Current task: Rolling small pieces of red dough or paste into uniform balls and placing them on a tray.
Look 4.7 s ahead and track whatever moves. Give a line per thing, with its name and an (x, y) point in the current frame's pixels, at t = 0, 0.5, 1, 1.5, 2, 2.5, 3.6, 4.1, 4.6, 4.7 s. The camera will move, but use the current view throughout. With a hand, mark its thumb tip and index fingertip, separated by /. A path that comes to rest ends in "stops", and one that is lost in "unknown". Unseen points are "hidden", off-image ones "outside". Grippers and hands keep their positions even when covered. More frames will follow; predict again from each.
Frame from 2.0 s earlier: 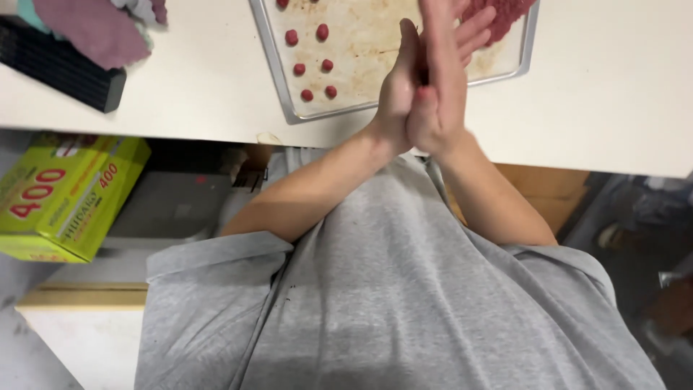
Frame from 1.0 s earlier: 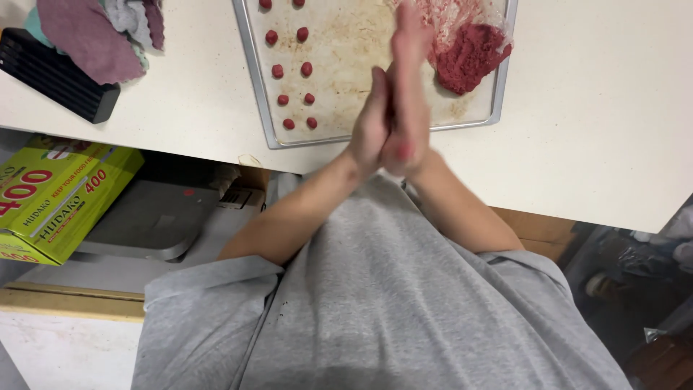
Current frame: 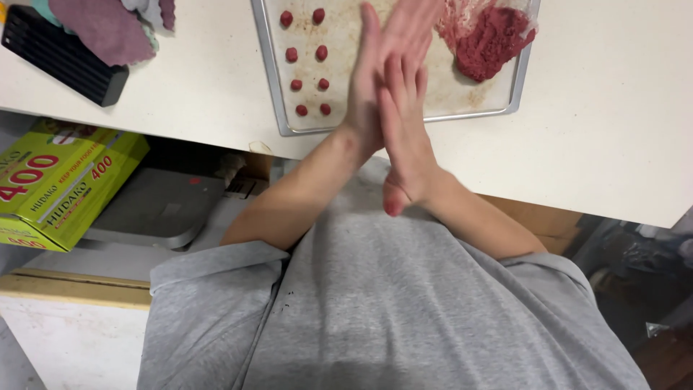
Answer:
small red dough ball: (411, 105) (412, 101) (414, 98) (412, 110) hidden hidden hidden (334, 148) outside outside
left hand: (364, 26)/outside (373, 15)/outside (391, 40)/outside (377, 57)/(415, 1) (361, 74)/(401, 27) (320, 100)/(368, 51) (240, 195)/(268, 121) (282, 73)/(356, 60) (259, 31)/(306, 15) (227, 35)/(271, 17)
right hand: (401, 203)/(388, 80) (407, 195)/(410, 70) (430, 155)/(425, 33) (440, 102)/(451, 21) (400, 118)/(413, 39) (379, 181)/(383, 69) (274, 268)/(237, 147) (324, 169)/(336, 134) outside outside

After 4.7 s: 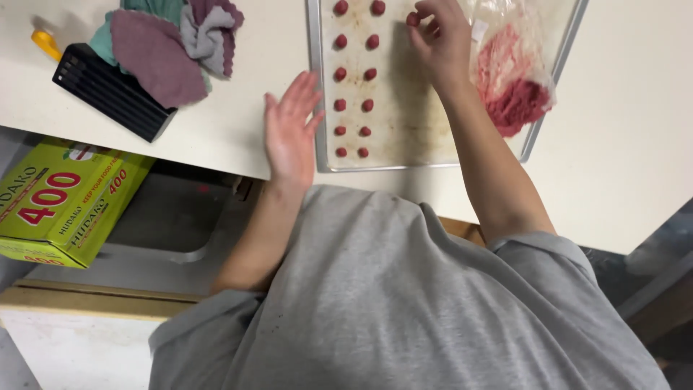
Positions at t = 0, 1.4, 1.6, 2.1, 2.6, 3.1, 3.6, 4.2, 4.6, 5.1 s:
small red dough ball: hidden hidden hidden hidden (442, 199) (417, 187) (405, 181) (403, 205) (401, 225) (397, 216)
left hand: (266, 97)/(307, 72) (244, 155)/(296, 129) (245, 172)/(297, 144) (280, 173)/(327, 151) (428, 159)/(479, 161) (405, 144)/(455, 136) (386, 137)/(437, 134) (415, 172)/(457, 147) (371, 165)/(415, 129) (353, 162)/(406, 124)
right hand: (412, 25)/(420, 6) (506, 121)/(520, 115) (503, 121)/(516, 118) (505, 127)/(504, 120) (445, 205)/(451, 189) (429, 226)/(429, 217) (430, 230)/(434, 209) (454, 261)/(456, 175) (418, 260)/(419, 166) (377, 288)/(380, 196)

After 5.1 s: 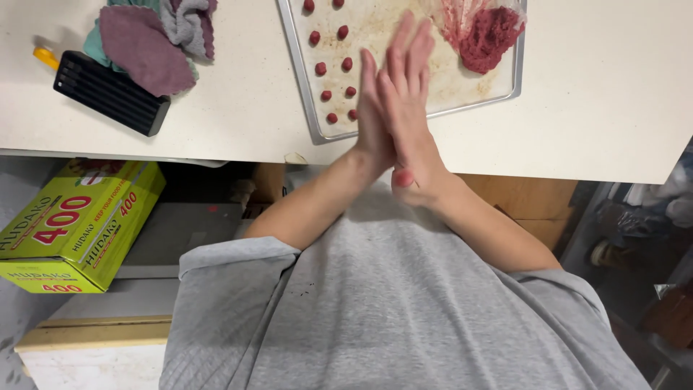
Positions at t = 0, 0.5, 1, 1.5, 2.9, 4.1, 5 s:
small red dough ball: (417, 116) (412, 111) (426, 105) hidden (423, 65) hidden (354, 15)
left hand: (363, 59)/(408, 20) (374, 50)/(424, 35) (396, 64)/(436, 50) (409, 55)/(422, 38) outside (345, 13)/outside outside
right hand: (412, 169)/(396, 73) (413, 132)/(423, 76) (430, 111)/(437, 100) (408, 102)/(408, 85) (448, 68)/(426, 24) (370, 160)/(368, 41) (357, 19)/outside

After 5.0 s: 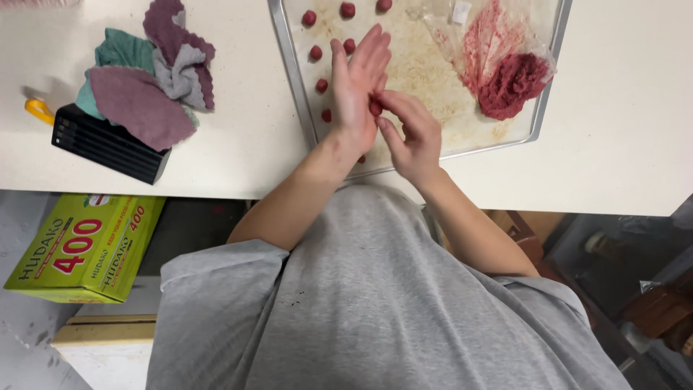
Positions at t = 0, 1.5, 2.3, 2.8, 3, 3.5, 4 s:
small red dough ball: (376, 105) (387, 35) (393, 34) (394, 42) (392, 45) stops
left hand: (330, 43)/(378, 22) (283, 50)/(321, 24) (289, 83)/(324, 59) (291, 85)/(325, 63) (290, 84)/(324, 61) (294, 86)/(329, 64) (296, 101)/(330, 83)
right hand: (380, 118)/(381, 94) (400, 39)/(398, 23) (394, 48)/(405, 23) (398, 48)/(402, 39) (397, 53)/(403, 35) (410, 67)/(416, 67) (511, 86)/(521, 74)

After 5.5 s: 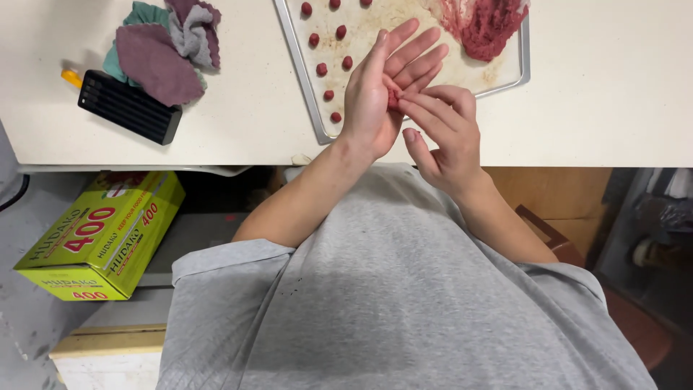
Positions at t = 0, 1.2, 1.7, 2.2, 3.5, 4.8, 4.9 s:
small red dough ball: (393, 99) (456, 118) hidden hidden hidden (416, 99) (406, 98)
left hand: (377, 35)/(417, 19) (435, 63)/(449, 13) (437, 48)/(448, 14) (467, 122)/(473, 36) (398, 46)/outside (356, 50)/(402, 7) (348, 52)/(386, 3)
right hand: (406, 129)/(401, 102) (507, 135)/(483, 38) (514, 183)/(484, 77) (486, 148)/(490, 29) (476, 153)/(450, 41) (406, 112)/(415, 81) (403, 106)/(407, 85)

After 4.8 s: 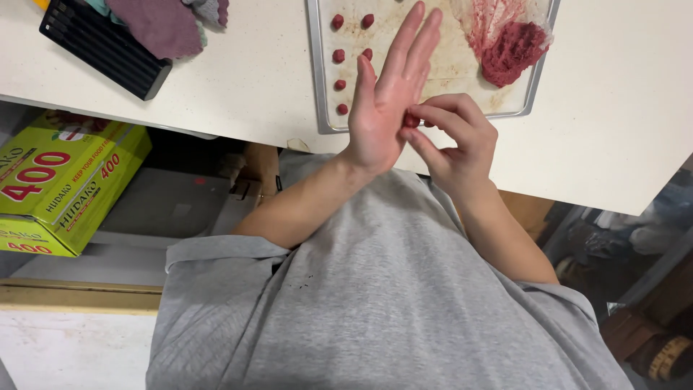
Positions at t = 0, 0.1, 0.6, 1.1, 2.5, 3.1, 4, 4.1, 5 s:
small red dough ball: (412, 119) (402, 115) (396, 22) (393, 28) stops
small piece of red dough: hidden hidden hidden hidden hidden (451, 101) (407, 136) (418, 145) (419, 145)
left hand: (358, 61)/(416, 21) (348, 61)/(400, 12) (191, 20)/outside outside (242, 0)/outside (452, 34)/(512, 51) (393, 64)/(440, 58) (406, 76)/(461, 69) (389, 62)/(445, 25)
right hand: (399, 134)/(415, 105) (397, 124)/(405, 104) (389, 25)/(397, 1) (394, 23)/(402, 7) (500, 47)/(498, 47) (450, 116)/(457, 89) (461, 174)/(461, 152) (474, 200)/(458, 129) (445, 189)/(469, 62)

